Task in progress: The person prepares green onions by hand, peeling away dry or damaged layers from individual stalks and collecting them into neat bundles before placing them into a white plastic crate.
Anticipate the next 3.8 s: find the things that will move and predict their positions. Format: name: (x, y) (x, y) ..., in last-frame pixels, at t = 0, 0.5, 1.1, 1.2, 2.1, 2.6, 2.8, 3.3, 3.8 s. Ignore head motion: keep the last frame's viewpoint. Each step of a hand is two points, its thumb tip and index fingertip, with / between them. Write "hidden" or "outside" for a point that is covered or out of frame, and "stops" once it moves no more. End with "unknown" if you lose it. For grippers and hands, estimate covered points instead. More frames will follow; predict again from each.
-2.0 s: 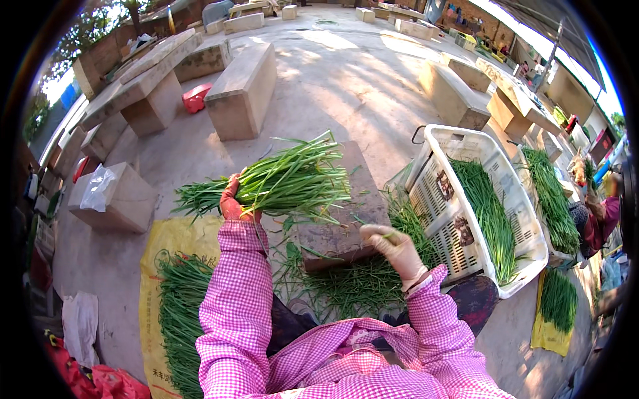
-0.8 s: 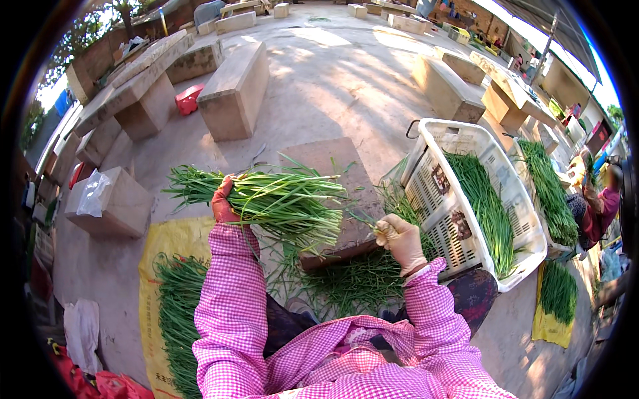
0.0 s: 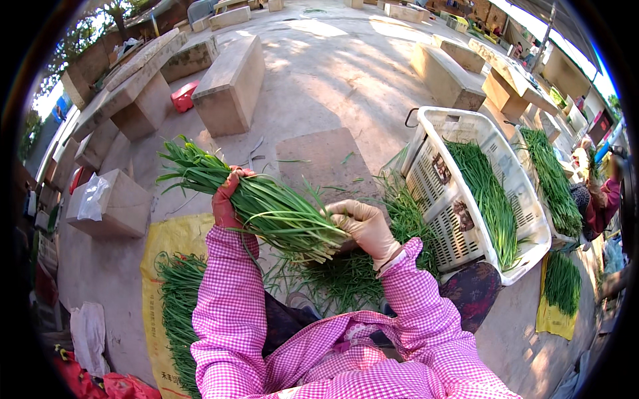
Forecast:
bunch of green onions: (260, 202) (256, 203) (249, 200) (254, 200) (271, 184) (276, 181) (275, 176) (332, 190) (322, 203)
left hand: (232, 173)/(234, 171) (239, 173)/(241, 172) (216, 175)/(219, 174) (221, 173)/(225, 174) (232, 163)/(237, 165) (242, 160)/(249, 158) (238, 153)/(243, 152) (337, 176)/(333, 174) (303, 158)/(310, 147)
right hand: (339, 217)/(334, 210) (329, 239)/(329, 222) (345, 236)/(341, 230) (345, 237)/(338, 230) (401, 238)/(393, 249) (348, 221)/(338, 218) (383, 234)/(379, 232) (346, 232)/(359, 198) (353, 251)/(350, 224)

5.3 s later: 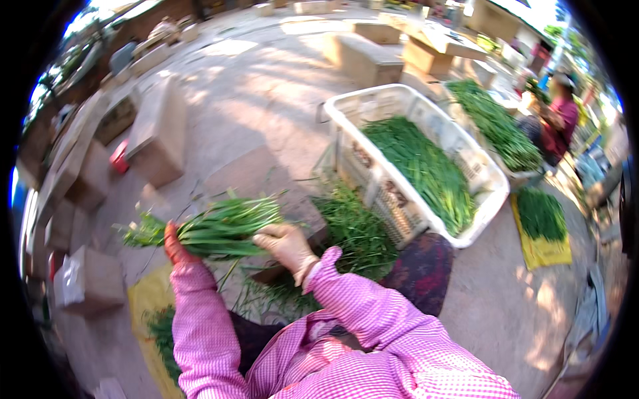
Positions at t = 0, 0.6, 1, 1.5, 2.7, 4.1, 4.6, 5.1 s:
bunch of green onions: (210, 229) (209, 227) (208, 221) (201, 224) (189, 225) (200, 244) (209, 250) (203, 247)
left hand: (166, 224)/(176, 226) (165, 222)/(179, 216) (163, 229)/(169, 223) (161, 232)/(170, 221) (153, 239)/(159, 225) (165, 226)/(173, 230) (178, 222)/(185, 223) (168, 223)/(176, 225)
right hand: (254, 240)/(254, 237) (286, 247)/(281, 234) (289, 256)/(287, 266) (264, 232)/(261, 220) (306, 217)/(304, 223) (293, 237)/(292, 221) (264, 259)/(262, 255) (308, 260)/(305, 258)

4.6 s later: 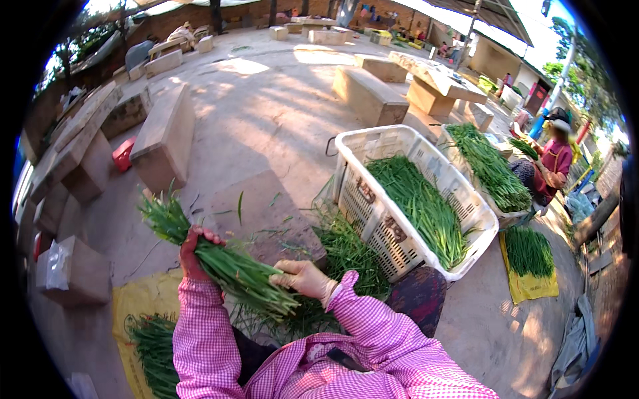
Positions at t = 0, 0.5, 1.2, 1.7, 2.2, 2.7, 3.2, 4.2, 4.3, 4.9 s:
bunch of green onions: (220, 262) (213, 259) (207, 263) (212, 258) (207, 261) (196, 259) (186, 262) (195, 273) stops
left hand: (192, 230)/(198, 233) (181, 229)/(188, 232) (168, 232)/(176, 237) (185, 230)/(191, 237) (170, 234)/(177, 240) (153, 238)/(162, 244) (143, 243)/(152, 250) (146, 246)/(155, 255) (147, 245)/(156, 255) (138, 247)/(148, 254)
right hand: (273, 279)/(270, 275) (312, 284)/(309, 283) (297, 282)/(294, 280) (264, 266)/(265, 255) (295, 254)/(291, 249) (300, 265)/(293, 260) (259, 296)/(257, 293) (271, 266)/(266, 256) (260, 269)/(257, 260) (274, 281)/(270, 280)

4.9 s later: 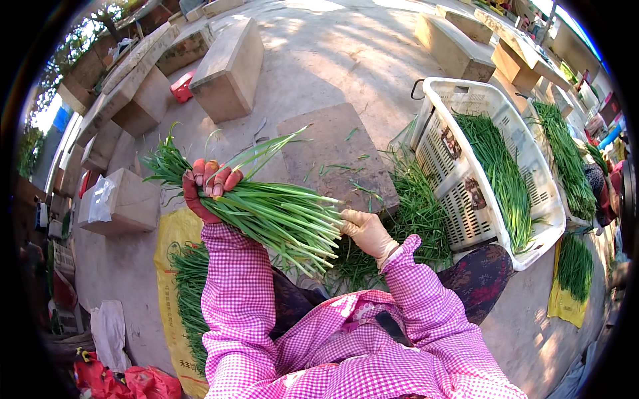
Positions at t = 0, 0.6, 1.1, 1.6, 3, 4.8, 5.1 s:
bunch of green onions: (250, 204) (265, 201) (269, 197) (268, 199) (265, 196) (277, 194) (275, 194)
left hand: (185, 174)/(197, 182) (246, 168)/(256, 180) (257, 164)/(267, 178) (247, 160)/(256, 173) (229, 161)/(238, 172) (241, 162)/(251, 170) (236, 164)/(247, 170)
right hand: (338, 224)/(334, 222) (334, 206)/(333, 166) (342, 207)/(334, 205) (367, 212)/(366, 197) (394, 200)/(396, 198) (329, 228)/(330, 202) (331, 212)/(329, 200)

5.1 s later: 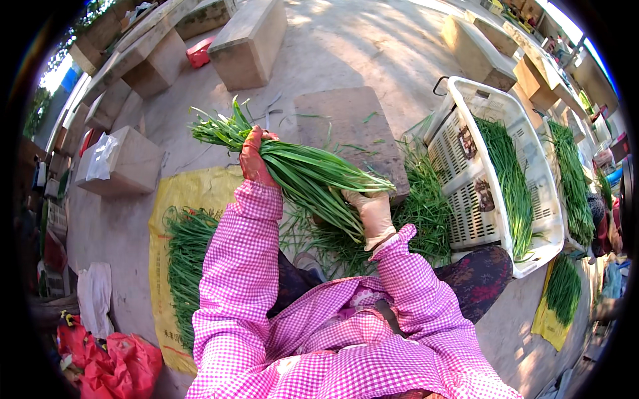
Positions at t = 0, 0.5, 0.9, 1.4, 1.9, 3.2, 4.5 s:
bunch of green onions: (290, 164) (286, 161) (289, 161) (283, 160) (276, 158) (282, 166) (285, 164)
left hand: (253, 127)/(263, 135) (243, 127)/(250, 134) (251, 125)/(261, 132) (226, 127)/(237, 132) (218, 133)/(223, 137) (223, 133)/(228, 137) (240, 128)/(245, 136)
right hand: (345, 189)/(345, 177) (372, 192)/(372, 189) (332, 187)/(333, 173) (374, 202)/(368, 197) (390, 196)/(386, 184) (356, 184)/(352, 176) (326, 197)/(332, 186)

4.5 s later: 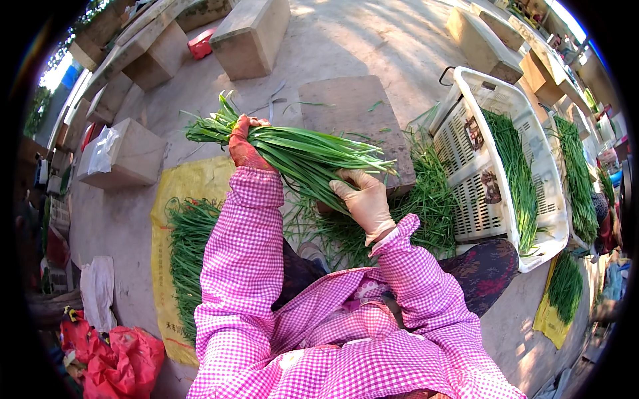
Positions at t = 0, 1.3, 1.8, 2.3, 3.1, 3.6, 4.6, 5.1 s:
bunch of green onions: (290, 152) (287, 151) (278, 153) (298, 160) (285, 156) (289, 157) (273, 143) (287, 148)
left hand: (243, 116)/(249, 123) (260, 114)/(263, 122) (232, 119)/(237, 124) (259, 123)/(265, 128) (235, 129)/(245, 129) (238, 130)/(251, 127) (215, 129)/(228, 122) (228, 124)/(240, 122)
right hand: (331, 186)/(337, 174) (375, 162)/(362, 168) (409, 191)/(407, 190) (345, 172)/(347, 163) (433, 178)/(429, 174) (368, 163)/(365, 158) (379, 180)/(372, 179) (357, 162)/(348, 154)

